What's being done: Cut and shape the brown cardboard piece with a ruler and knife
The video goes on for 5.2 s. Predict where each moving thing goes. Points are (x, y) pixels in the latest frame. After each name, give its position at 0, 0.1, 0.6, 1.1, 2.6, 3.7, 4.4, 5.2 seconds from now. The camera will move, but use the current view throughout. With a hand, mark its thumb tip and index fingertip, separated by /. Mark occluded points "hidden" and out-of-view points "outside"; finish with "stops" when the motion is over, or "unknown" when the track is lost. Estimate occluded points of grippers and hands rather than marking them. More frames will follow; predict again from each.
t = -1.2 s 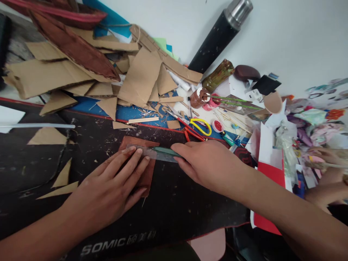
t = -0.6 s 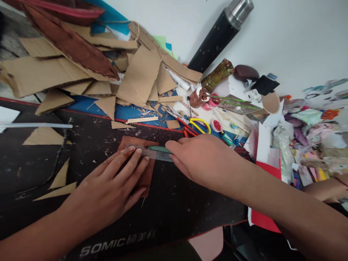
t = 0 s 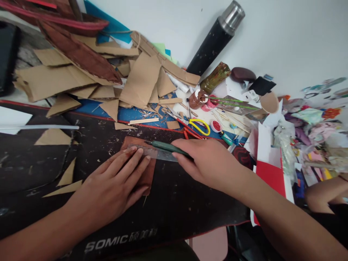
green utility knife: (170, 148) (173, 145) (152, 138) (154, 138) (163, 141) (167, 133) (162, 132) (164, 135)
brown painted cardboard square: (138, 165) (140, 165) (138, 165) (137, 166) (137, 161) (137, 158) (130, 162) (130, 161)
left hand: (148, 186)/(152, 155) (148, 185)/(151, 156) (145, 183)/(149, 161) (145, 183)/(148, 163) (141, 176)/(147, 155) (145, 178)/(153, 150) (134, 180)/(148, 164) (135, 179)/(147, 163)
right hand: (176, 154)/(174, 152) (176, 152)/(172, 150) (155, 148)/(152, 143) (154, 147)/(154, 143) (162, 149)/(159, 141) (166, 142)/(163, 134) (161, 141)/(158, 134) (163, 144)/(159, 137)

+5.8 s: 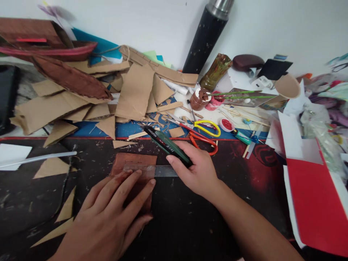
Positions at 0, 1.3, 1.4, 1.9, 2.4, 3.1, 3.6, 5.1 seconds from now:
green utility knife: (169, 146) (168, 148) (168, 147) (168, 149) (167, 149) (165, 152) (166, 150) (168, 147)
left hand: (142, 207)/(153, 182) (142, 202)/(153, 177) stops
right hand: (167, 156)/(163, 147) (167, 157)/(163, 149) (168, 157)/(163, 149) (167, 159)/(162, 150) (166, 159)/(162, 150) (165, 162)/(161, 155) (166, 159)/(161, 151) (166, 157)/(162, 148)

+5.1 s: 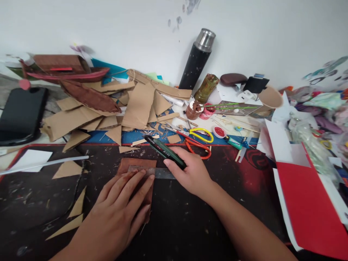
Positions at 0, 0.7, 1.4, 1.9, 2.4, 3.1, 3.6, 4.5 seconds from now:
green utility knife: (166, 152) (169, 167) (167, 169) (164, 170) (159, 170) (163, 170) (164, 170) (153, 171)
left hand: (144, 201)/(152, 178) (152, 204)/(156, 179) (152, 204)/(156, 178) (152, 204)/(157, 178) (151, 203)/(157, 178) (149, 202)/(157, 179) (151, 205)/(157, 178) (151, 205)/(158, 178)
right hand: (164, 160)/(161, 152) (171, 176)/(163, 167) (175, 176)/(171, 169) (176, 176)/(172, 170) (176, 176)/(170, 170) (178, 176)/(175, 173) (180, 177)/(177, 175) (169, 177)/(163, 168)

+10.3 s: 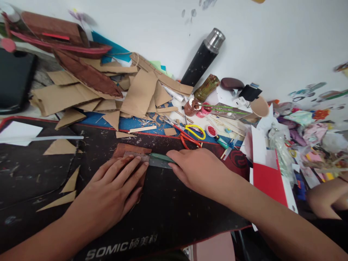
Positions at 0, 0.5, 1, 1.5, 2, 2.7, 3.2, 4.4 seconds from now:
green utility knife: (163, 157) (161, 157) (156, 156) (159, 157) (164, 159) (168, 152) (167, 146) (168, 148)
metal ruler: (150, 161) (150, 161) (149, 160) (149, 160) (150, 167) (157, 150) (159, 144) (159, 146)
brown painted cardboard square: (130, 171) (130, 171) (130, 170) (131, 171) (128, 171) (126, 175) (121, 177) (144, 168)
left hand: (140, 186)/(149, 164) (142, 187)/(152, 162) (143, 188)/(152, 163) (142, 186)/(149, 165) (137, 186)/(146, 172) (124, 186)/(134, 151) (123, 190)/(126, 151) (130, 182)/(132, 161)
right hand: (172, 164)/(172, 162) (170, 163)/(171, 162) (170, 161)/(169, 161) (169, 162)/(169, 162) (160, 169)/(159, 157) (168, 162)/(168, 154) (166, 154)/(168, 146) (168, 157)/(168, 150)

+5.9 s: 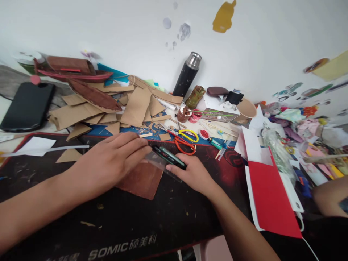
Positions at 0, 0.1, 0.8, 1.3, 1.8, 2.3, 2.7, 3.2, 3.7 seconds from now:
green utility knife: (170, 157) (166, 166) (150, 155) (149, 146) (149, 146) (149, 146) (150, 145) (151, 151) (153, 166)
metal ruler: (163, 167) (158, 175) (151, 178) (148, 174) (150, 174) (150, 174) (151, 174) (152, 174) (149, 174)
left hand: (136, 159)/(152, 151) (130, 168)/(146, 159) (122, 189)/(134, 176) (123, 192)/(138, 171) (123, 191)/(137, 170) (124, 190)/(138, 166) (125, 190)/(138, 168) stops
right hand: (166, 167)/(175, 170) (163, 175)/(174, 178) (146, 163)/(150, 162) (144, 154)/(147, 154) (145, 155)/(148, 155) (145, 154)/(148, 156) (145, 155)/(147, 154) (148, 159)/(147, 158) (154, 172)/(150, 169)

